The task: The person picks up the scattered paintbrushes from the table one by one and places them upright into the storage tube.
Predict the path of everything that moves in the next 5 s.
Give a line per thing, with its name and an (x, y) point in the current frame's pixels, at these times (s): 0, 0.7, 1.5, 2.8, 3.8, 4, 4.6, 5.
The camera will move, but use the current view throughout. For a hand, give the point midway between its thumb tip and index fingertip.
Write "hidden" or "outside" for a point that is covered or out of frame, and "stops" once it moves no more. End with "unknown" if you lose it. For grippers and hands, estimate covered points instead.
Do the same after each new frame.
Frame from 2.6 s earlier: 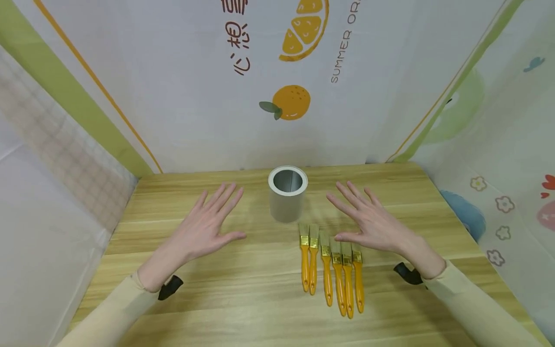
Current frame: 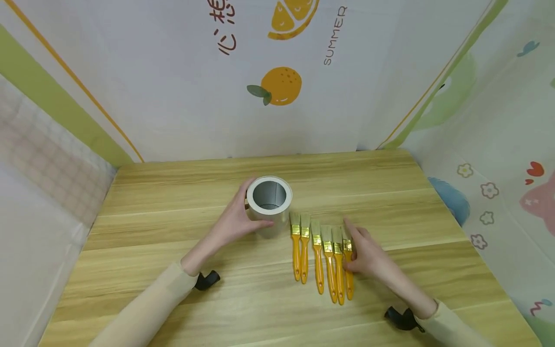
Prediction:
silver storage tube with white rim: (270, 207) (267, 217) (266, 226) stops
orange-handled paintbrush: (349, 259) (349, 242) (312, 179) (261, 223) stops
orange-handled paintbrush: (339, 264) (339, 264) (339, 264) (339, 264) (339, 264) (339, 264) (342, 262) (341, 246)
left hand: (261, 201) (256, 212) (255, 222) stops
right hand: (342, 242) (345, 234) (311, 172) (277, 193) (332, 230) (333, 240) (337, 244) (339, 230)

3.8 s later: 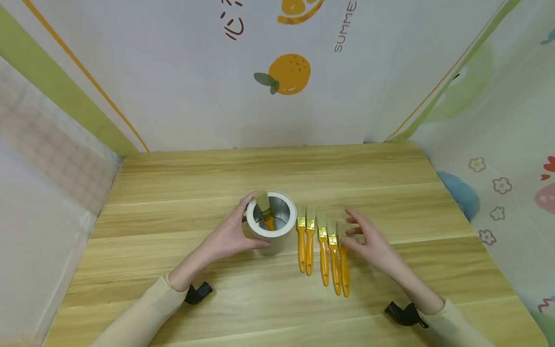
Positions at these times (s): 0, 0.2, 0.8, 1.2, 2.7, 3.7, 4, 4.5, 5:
orange-handled paintbrush: (344, 259) (344, 259) (348, 256) (347, 240) (282, 186) (274, 213) stops
right hand: (339, 224) (339, 234) (343, 238) (345, 224) (278, 181) (310, 195) (322, 212) (328, 238) (333, 238)

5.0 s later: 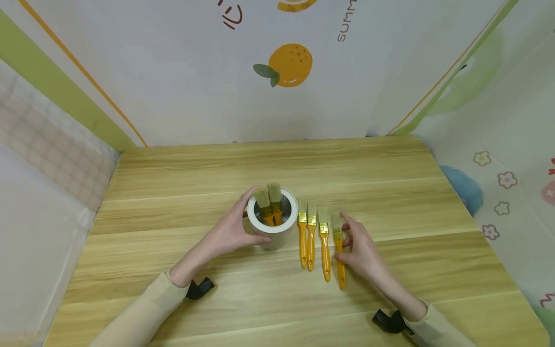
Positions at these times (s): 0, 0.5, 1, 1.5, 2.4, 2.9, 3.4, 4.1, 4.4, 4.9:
orange-handled paintbrush: (339, 250) (343, 219) (334, 162) (296, 172) (280, 207) stops
orange-handled paintbrush: (324, 244) (324, 244) (324, 244) (324, 244) (324, 244) (324, 244) (325, 244) (329, 242) (332, 228) (338, 175)
right hand: (335, 234) (342, 208) (332, 156) (294, 167) (292, 178) (318, 198) (322, 229) (328, 230) (332, 219) (331, 177)

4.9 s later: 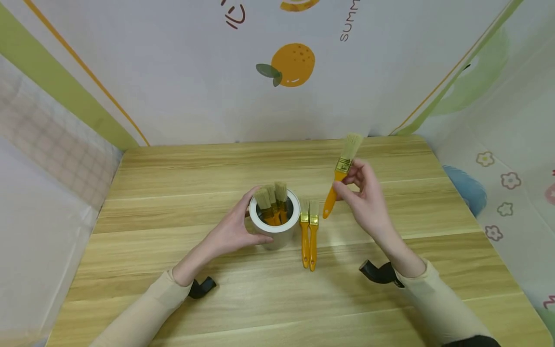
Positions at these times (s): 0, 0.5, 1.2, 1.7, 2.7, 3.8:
orange-handled paintbrush: (340, 175) (311, 169) (289, 198) (275, 209) stops
orange-handled paintbrush: (314, 235) (314, 235) (314, 235) (314, 235) (313, 234) (326, 211)
right hand: (333, 177) (305, 166) (285, 188) (301, 180) (310, 222) (325, 204)

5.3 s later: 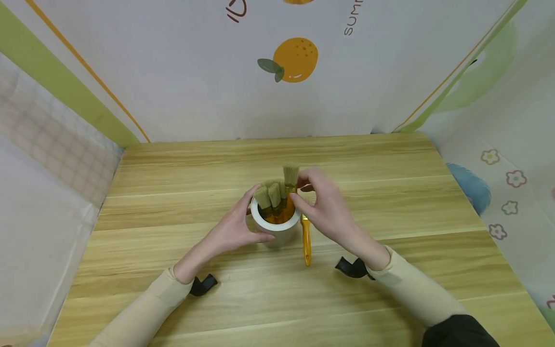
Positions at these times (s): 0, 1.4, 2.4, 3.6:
orange-handled paintbrush: (290, 196) (274, 217) stops
orange-handled paintbrush: (306, 231) (307, 230) (322, 200) (290, 189)
right hand: (288, 189) (303, 219) (318, 196) (286, 184)

